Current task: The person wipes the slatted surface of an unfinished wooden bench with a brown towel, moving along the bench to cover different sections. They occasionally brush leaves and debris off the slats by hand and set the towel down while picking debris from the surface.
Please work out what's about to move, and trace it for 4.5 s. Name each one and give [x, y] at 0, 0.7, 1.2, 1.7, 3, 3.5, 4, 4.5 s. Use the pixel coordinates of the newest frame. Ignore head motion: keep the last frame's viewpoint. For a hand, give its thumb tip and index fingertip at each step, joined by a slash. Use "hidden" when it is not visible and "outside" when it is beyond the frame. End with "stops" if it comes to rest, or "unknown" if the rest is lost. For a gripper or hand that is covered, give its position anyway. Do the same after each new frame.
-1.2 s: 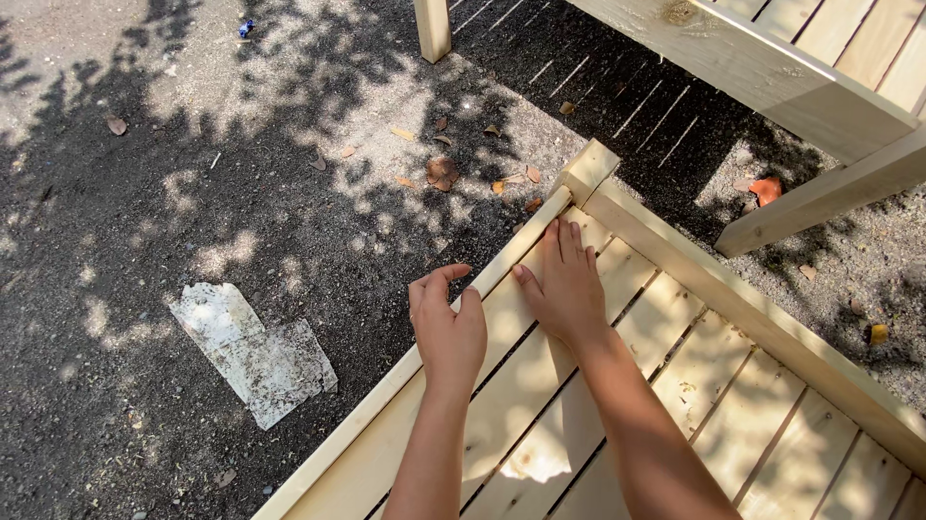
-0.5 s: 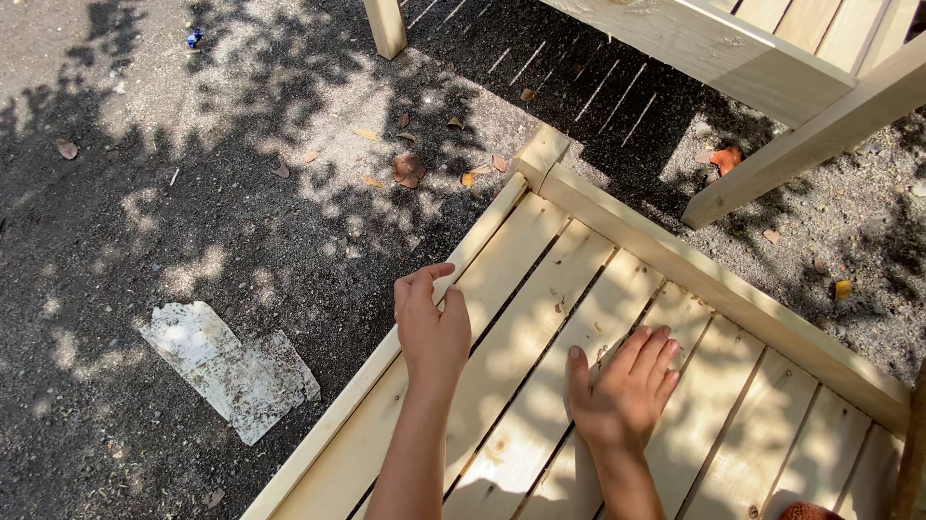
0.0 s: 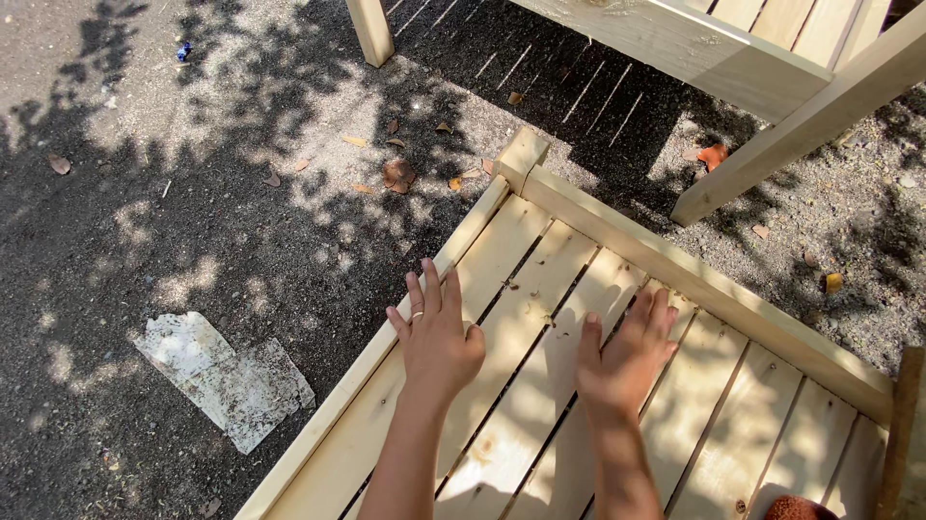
small bits of dry leaf debris: [535, 309] [502, 270] [499, 284] [504, 290] [517, 303] hidden hidden hidden
left hand: [462, 326]/[446, 270] [457, 339]/[456, 286] [466, 332]/[459, 282] [471, 331]/[460, 282] [483, 328]/[481, 272] [486, 326]/[484, 282] [482, 341]/[502, 289] [482, 335]/[493, 286]
right hand: [583, 317]/[639, 287] [510, 283]/[529, 249] [508, 287]/[513, 256] [533, 288]/[521, 274] [537, 307]/[531, 292] [512, 314]/[506, 279] [537, 308]/[530, 271] [547, 305]/[534, 282]

